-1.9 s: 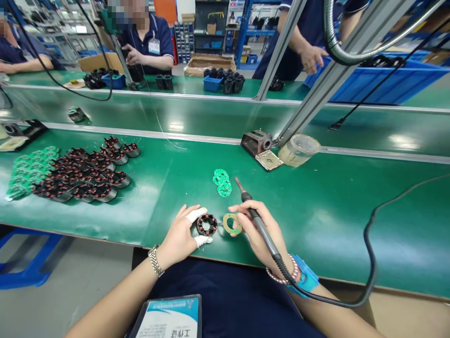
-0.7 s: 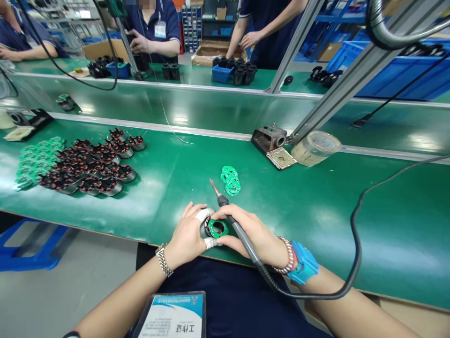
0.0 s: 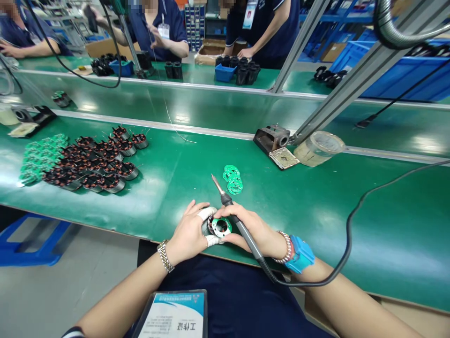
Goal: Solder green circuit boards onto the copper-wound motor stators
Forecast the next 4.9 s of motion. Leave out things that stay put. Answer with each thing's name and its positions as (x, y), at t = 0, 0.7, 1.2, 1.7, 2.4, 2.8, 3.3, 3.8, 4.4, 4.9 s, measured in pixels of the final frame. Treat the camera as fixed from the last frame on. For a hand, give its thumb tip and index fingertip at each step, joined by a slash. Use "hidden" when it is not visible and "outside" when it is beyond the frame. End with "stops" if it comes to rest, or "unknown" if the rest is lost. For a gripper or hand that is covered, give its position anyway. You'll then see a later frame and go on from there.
soldering iron: (242, 229) (240, 231) (264, 238) (253, 237) (255, 249) (258, 245) (237, 237) (241, 229) (266, 243) (285, 253)
copper-wound motor stator: (213, 226) (214, 226) (217, 224) (216, 225) (215, 226) (217, 227) (217, 227) (220, 232) stops
left hand: (222, 237)/(218, 212) (221, 236)/(219, 212) (220, 235)/(219, 209) (219, 233)/(220, 211) (219, 231)/(216, 212) (218, 251)/(209, 202) (212, 216)/(210, 215) (218, 224)/(214, 223) (217, 220)/(210, 221) (217, 222)/(210, 223)
right hand: (220, 237)/(219, 216) (217, 232)/(220, 217) (241, 229)/(245, 221) (235, 226)/(234, 219) (239, 235)/(235, 230) (237, 235)/(237, 222) (222, 234)/(218, 222) (222, 217)/(220, 214) (244, 228)/(241, 232) (254, 238)/(245, 238)

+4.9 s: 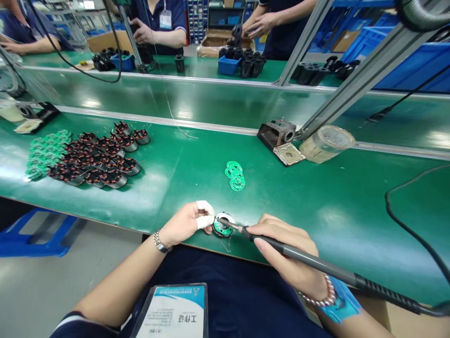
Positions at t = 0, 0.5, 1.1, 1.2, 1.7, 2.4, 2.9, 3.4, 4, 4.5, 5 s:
soldering iron: (288, 251) (290, 251) (251, 234) (252, 235) (243, 239) (235, 236) (280, 253) (284, 253) (245, 234) (246, 236) (242, 240)
left hand: (218, 218)/(212, 219) (218, 218)/(212, 219) (213, 223)/(212, 221) (216, 241)/(220, 239) (219, 229)/(214, 229) (217, 224)/(213, 227) (216, 223)/(211, 226) (214, 223)/(212, 226) (214, 223)/(212, 224) (208, 232)/(214, 230) (221, 231)/(215, 231)
right hand: (256, 235)/(246, 235) (259, 234)/(247, 234) (228, 228)/(222, 213) (228, 229)/(222, 213) (224, 226)/(218, 221) (221, 221)/(212, 215) (253, 240)/(244, 228) (251, 239)/(241, 238) (232, 229)/(218, 226) (227, 231)/(222, 214) (220, 234)/(222, 217)

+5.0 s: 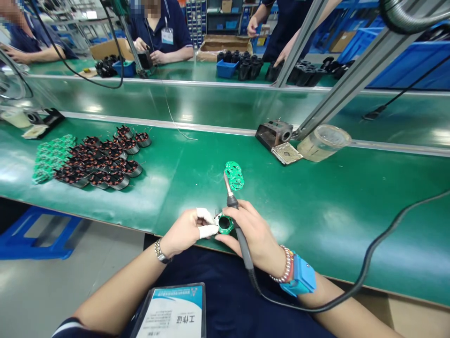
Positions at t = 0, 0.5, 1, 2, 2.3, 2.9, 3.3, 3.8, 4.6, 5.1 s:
soldering iron: (241, 237) (239, 233) (261, 234) (274, 250) (266, 239) (242, 233) (242, 236) (241, 237) (246, 232) (245, 232)
left hand: (220, 229)/(215, 228) (219, 227)/(215, 227) (215, 220)/(211, 223) (214, 220)/(209, 222) (214, 220)/(210, 222) (208, 224)/(212, 219) (204, 224)/(210, 224) (210, 237)/(214, 219) (204, 221)/(211, 216) (209, 226)/(216, 222)
right hand: (220, 231)/(222, 215) (224, 220)/(217, 218) (237, 219)/(234, 219) (253, 240)/(242, 234) (239, 228)/(237, 219) (224, 231)/(222, 216) (224, 231)/(222, 217) (222, 229)/(221, 215) (226, 226)/(224, 212) (227, 226)/(225, 211)

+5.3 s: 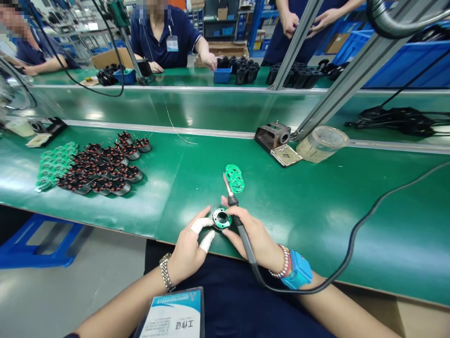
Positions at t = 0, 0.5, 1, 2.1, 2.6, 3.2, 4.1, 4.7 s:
soldering iron: (243, 234) (247, 239) (245, 240) (248, 203) (255, 233) (252, 239) (296, 239) (289, 240)
copper-wound motor stator: (221, 222) (223, 228) (223, 228) (192, 153) stops
green ring circuit board: (221, 218) (225, 225) (224, 225) (192, 148) stops
copper-wound motor stator: (134, 175) (134, 175) (134, 175) (131, 175) (203, 220) (214, 229) (213, 227) (217, 224)
green ring circuit board: hidden hidden hidden (235, 191) (238, 222) stops
left hand: (211, 232)/(215, 223) (205, 223)/(213, 220) (212, 232)/(219, 228) (135, 179)/(134, 171) (191, 229)/(196, 203) (215, 243)/(212, 215) (209, 236)/(218, 216) (212, 234)/(221, 212)
right hand: (224, 229)/(223, 214) (228, 235)/(225, 221) (226, 235)/(224, 221) (235, 198)/(230, 186) (244, 228)/(235, 220) (234, 225)/(232, 221) (268, 230)/(261, 223) (262, 233)/(255, 233)

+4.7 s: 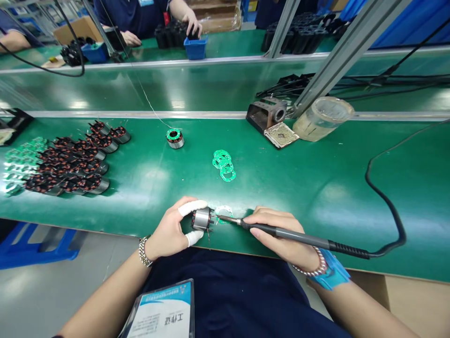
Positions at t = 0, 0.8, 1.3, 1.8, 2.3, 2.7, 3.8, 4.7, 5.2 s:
soldering iron: (280, 232) (279, 236) (281, 235) (279, 235) (300, 227) (365, 148) (261, 215) (229, 215) (229, 224)
green ring circuit board: (224, 214) (224, 214) (224, 214) (224, 214) (224, 214) (224, 214) (232, 210) (210, 217) (211, 219)
left hand: (199, 229)/(208, 205) (200, 229)/(208, 205) (200, 230)/(208, 205) (200, 229)/(208, 205) (200, 229)/(208, 206) (199, 229)/(208, 206) (213, 230)/(210, 199) stops
right hand: (251, 225)/(244, 225) (251, 229)/(242, 228) (252, 227)/(244, 226) (251, 228)/(243, 226) (268, 217)/(259, 216) (344, 129)/(346, 121) (230, 220)/(240, 196) (201, 234)/(206, 206) (205, 231)/(202, 213)

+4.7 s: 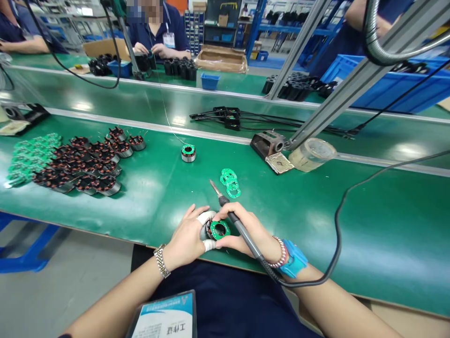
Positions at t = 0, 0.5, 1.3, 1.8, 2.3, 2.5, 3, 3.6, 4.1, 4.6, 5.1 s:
soldering iron: (240, 228) (239, 237) (244, 237) (259, 259) (250, 257) (260, 254) (236, 244) (282, 259) (280, 261) (281, 260) (283, 257)
copper-wound motor stator: (212, 230) (212, 231) (214, 229) (215, 228) (215, 230) (216, 231) (218, 231) stops
left hand: (218, 240)/(220, 216) (220, 242)/(221, 216) (221, 249)/(216, 207) (216, 236)/(214, 214) (218, 237)/(215, 216) (216, 247)/(210, 209) (212, 225)/(210, 224) (215, 225)/(210, 224) stops
right hand: (212, 244)/(220, 218) (216, 242)/(215, 224) (220, 237)/(227, 225) (239, 245)/(239, 242) (235, 243)/(232, 238) (237, 243)/(239, 233) (218, 237)/(217, 226) (251, 242)/(244, 229) (251, 245)/(239, 242) (250, 244)/(238, 241) (249, 237)/(240, 229)

